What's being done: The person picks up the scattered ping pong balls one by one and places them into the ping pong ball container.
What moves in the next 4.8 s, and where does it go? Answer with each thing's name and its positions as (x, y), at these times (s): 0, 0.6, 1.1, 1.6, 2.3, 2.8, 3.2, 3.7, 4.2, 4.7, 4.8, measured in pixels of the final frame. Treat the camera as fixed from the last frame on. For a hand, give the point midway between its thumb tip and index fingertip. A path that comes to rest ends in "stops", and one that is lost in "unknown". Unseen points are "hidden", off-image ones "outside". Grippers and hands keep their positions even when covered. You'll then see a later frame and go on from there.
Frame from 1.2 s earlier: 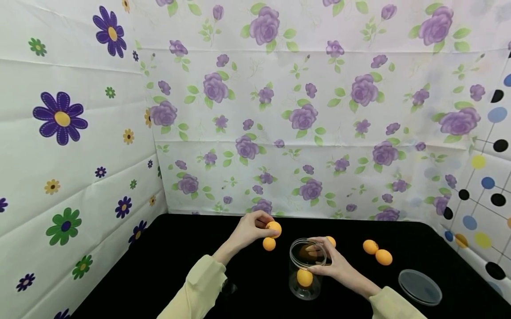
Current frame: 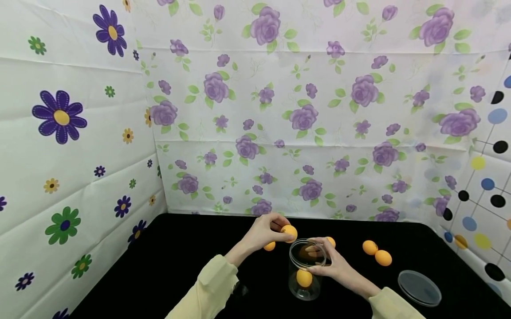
orange ping pong ball: (289, 234) (297, 239) (297, 240) (308, 264) (313, 282) stops
left hand: (288, 229) (296, 234) (296, 236) (295, 235) (292, 233) (290, 233) (289, 233) (278, 231) (271, 230) (268, 234) (268, 235)

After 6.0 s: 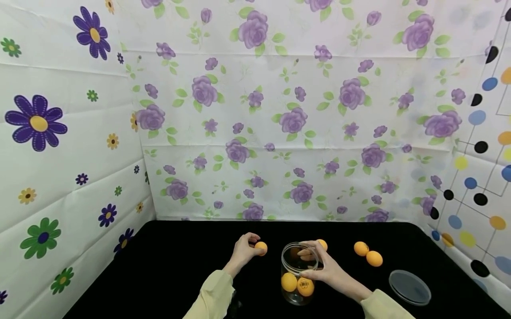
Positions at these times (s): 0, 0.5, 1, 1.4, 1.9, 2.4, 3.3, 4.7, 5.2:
orange ping pong ball: (261, 248) (261, 248) (261, 248) (260, 247) (260, 247) (261, 244) (268, 238) (278, 235) (281, 234)
left hand: (259, 242) (260, 244) (261, 244) (260, 245) (259, 243) (260, 241) (268, 234) (278, 230) (281, 229)

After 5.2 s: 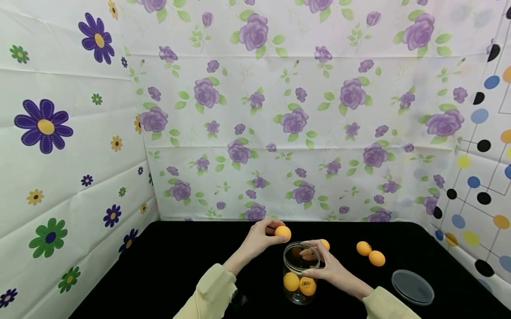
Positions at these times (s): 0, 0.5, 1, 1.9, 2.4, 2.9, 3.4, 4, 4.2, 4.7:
orange ping pong ball: (283, 234) (286, 234) (290, 236) (300, 241) (305, 272) (300, 284) stops
left hand: (283, 229) (286, 230) (289, 231) (299, 236) (297, 234) (297, 233) (294, 234) (283, 238) (282, 239) (283, 247)

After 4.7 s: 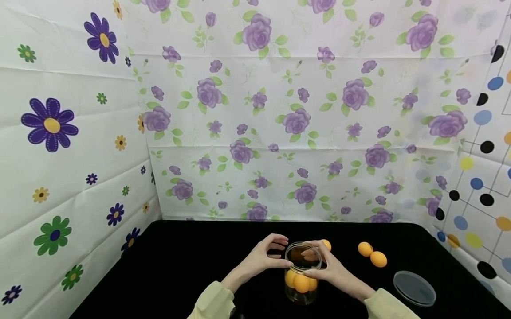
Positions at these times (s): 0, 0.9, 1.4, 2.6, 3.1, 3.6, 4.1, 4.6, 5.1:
left hand: (285, 246) (293, 251) stops
right hand: (301, 253) (301, 252) (302, 252) (313, 243) (330, 241) (351, 238) (368, 239) (374, 239) (377, 240)

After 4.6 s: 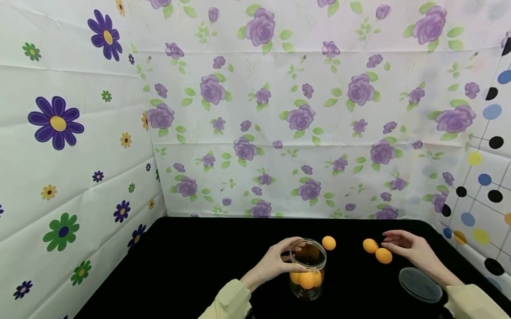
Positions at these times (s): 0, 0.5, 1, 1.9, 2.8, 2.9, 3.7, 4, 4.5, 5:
right hand: (379, 236) (382, 238) (379, 242) (378, 246) (377, 247) stops

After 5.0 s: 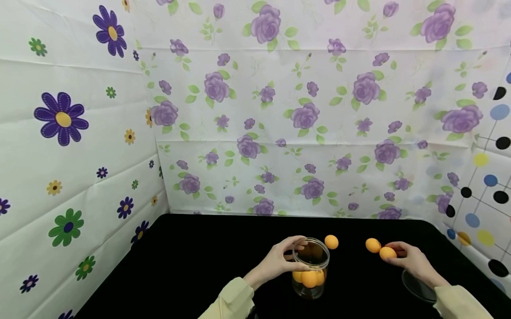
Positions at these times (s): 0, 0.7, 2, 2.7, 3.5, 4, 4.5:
orange ping pong ball: (388, 254) (383, 248) (361, 243) (352, 238) (342, 235) (334, 233) (326, 230)
right hand: (379, 250) (374, 244) (356, 237) (346, 234) (336, 231) (327, 228) (320, 226)

